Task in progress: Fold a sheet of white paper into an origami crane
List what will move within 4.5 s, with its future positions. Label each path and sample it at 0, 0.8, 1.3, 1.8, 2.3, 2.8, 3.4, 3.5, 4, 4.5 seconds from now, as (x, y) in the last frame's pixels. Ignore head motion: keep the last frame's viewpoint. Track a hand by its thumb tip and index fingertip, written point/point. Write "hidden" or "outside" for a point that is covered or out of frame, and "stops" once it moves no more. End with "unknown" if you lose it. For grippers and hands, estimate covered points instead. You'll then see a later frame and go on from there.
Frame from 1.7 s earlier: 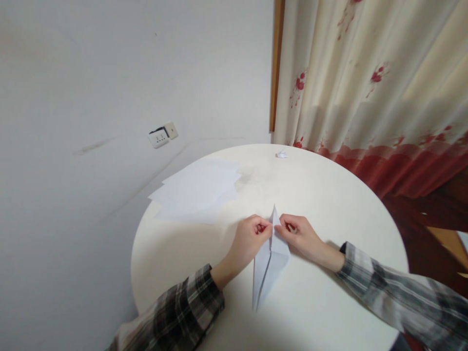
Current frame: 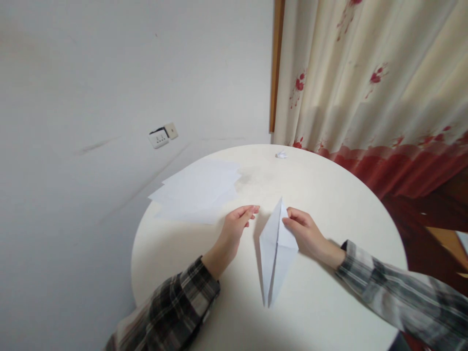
folded white origami paper: (277, 249) (287, 249) (276, 247) (281, 277) (284, 281) (284, 281) (284, 281) (283, 281) (273, 254) (256, 245)
left hand: (255, 208)/(259, 210) (279, 228)/(278, 226) (266, 241)/(276, 231) (281, 299)/(290, 269) (280, 302)/(292, 276) (279, 301)/(292, 276) (280, 302)/(293, 276) (280, 300)/(294, 277) (269, 262)/(271, 260) (284, 252)/(279, 247)
right hand: (283, 220)/(289, 228) (279, 217)/(282, 224) (279, 236)/(270, 217) (283, 233)/(277, 232) (283, 223)/(285, 229) (284, 223)/(289, 228) (285, 226)/(286, 221) (285, 228)/(286, 224) (286, 245)/(285, 246) (288, 246)/(285, 246)

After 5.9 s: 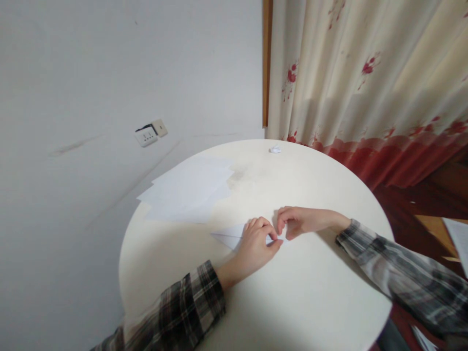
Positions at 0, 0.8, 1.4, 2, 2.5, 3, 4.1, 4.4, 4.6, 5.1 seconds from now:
left hand: (279, 242)/(276, 243) (280, 241)/(276, 242) (279, 242)/(276, 242) (278, 243)/(275, 244) (278, 242)/(276, 244) (279, 242)/(276, 243) (279, 242)/(276, 244) (275, 240)/(271, 241) (271, 235)/(268, 238) (271, 239)/(269, 242)
right hand: (288, 240)/(280, 238) (291, 241)/(282, 237) (291, 240)/(282, 237) (288, 240)/(283, 237) (290, 240)/(282, 237) (290, 240)/(282, 237) (290, 240)/(282, 237) (281, 233)/(286, 233) (278, 230)/(289, 234) (281, 239)/(288, 240)

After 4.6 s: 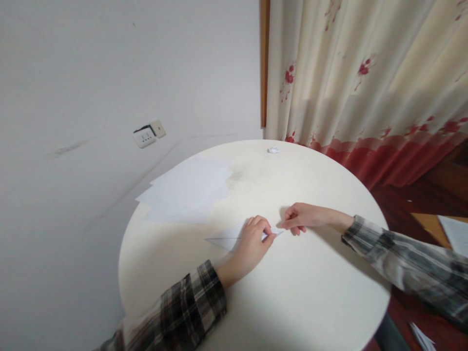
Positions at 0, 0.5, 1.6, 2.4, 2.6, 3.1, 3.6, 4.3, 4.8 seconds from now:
left hand: (274, 235)/(271, 238) (274, 239)/(271, 242) (274, 240)/(272, 243) (272, 234)/(269, 236) (271, 234)/(267, 235) (260, 237)/(258, 237) (259, 242)/(255, 240) stops
right hand: (281, 229)/(292, 233) (284, 239)/(291, 239) (286, 241)/(292, 239) (278, 232)/(290, 230) (279, 232)/(290, 229) stops

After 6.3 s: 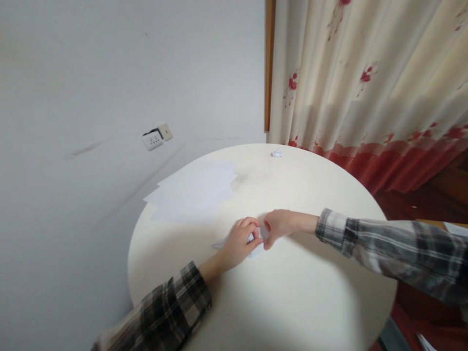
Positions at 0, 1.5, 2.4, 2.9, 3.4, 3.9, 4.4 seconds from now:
folded white origami paper: (252, 240) (251, 232) (252, 232) (249, 229) (247, 226) stops
left hand: (261, 240)/(257, 242) (248, 237)/(246, 236) (245, 233)/(246, 233) (247, 245)/(257, 240) (235, 252)/(255, 242) (235, 259)/(255, 241) (231, 259)/(254, 242)
right hand: (265, 251)/(271, 237) (255, 236)/(262, 234) (258, 233)/(263, 231) (259, 234)/(256, 238) (265, 239)/(257, 239) (267, 242)/(256, 240) (269, 246)/(255, 240)

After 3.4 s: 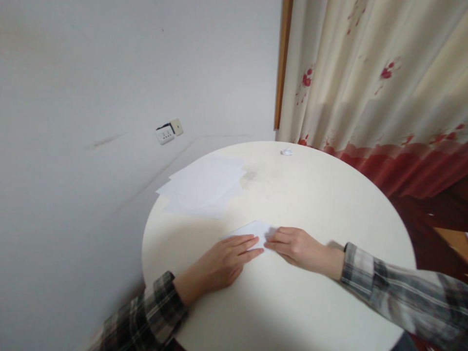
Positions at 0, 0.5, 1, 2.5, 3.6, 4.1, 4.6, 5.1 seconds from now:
folded white origami paper: (255, 235) (255, 235) (254, 234) (247, 238) (260, 206) (263, 200) (264, 201) (259, 208)
left hand: (243, 261)/(263, 252) (242, 268)/(263, 252) (238, 267)/(261, 252) (223, 249)/(231, 238) (257, 198)/(250, 190) (261, 201)/(260, 196) (260, 200)/(248, 200) (258, 206)/(253, 197)
right hand: (273, 250)/(265, 249) (275, 253)/(263, 250) (277, 258)/(263, 250) (286, 244)/(273, 239) (270, 203)/(274, 196) (275, 201)/(277, 190) (274, 201)/(279, 198) (271, 209)/(278, 211)

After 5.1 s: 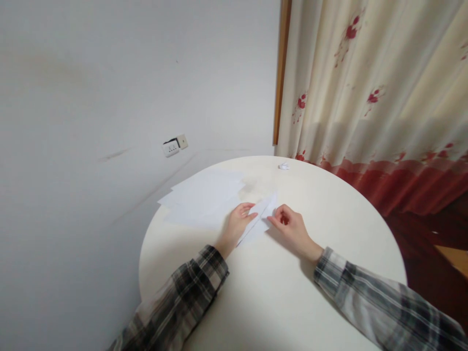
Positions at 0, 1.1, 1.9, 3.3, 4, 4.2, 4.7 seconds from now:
folded white origami paper: (260, 217) (264, 231) (266, 232) (267, 230) (267, 229) (267, 230) (264, 225)
left hand: (259, 215)/(254, 208) (263, 234)/(264, 238) (264, 234)/(263, 236) (262, 242)/(269, 237) (261, 242)/(269, 237) (261, 241)/(268, 236) (258, 240)/(270, 234)
right hand: (271, 217)/(276, 220) (271, 231)/(274, 238) (270, 231)/(274, 233) (279, 232)/(283, 233) (276, 230)/(283, 234) (278, 233)/(282, 235) (274, 235)/(267, 233)

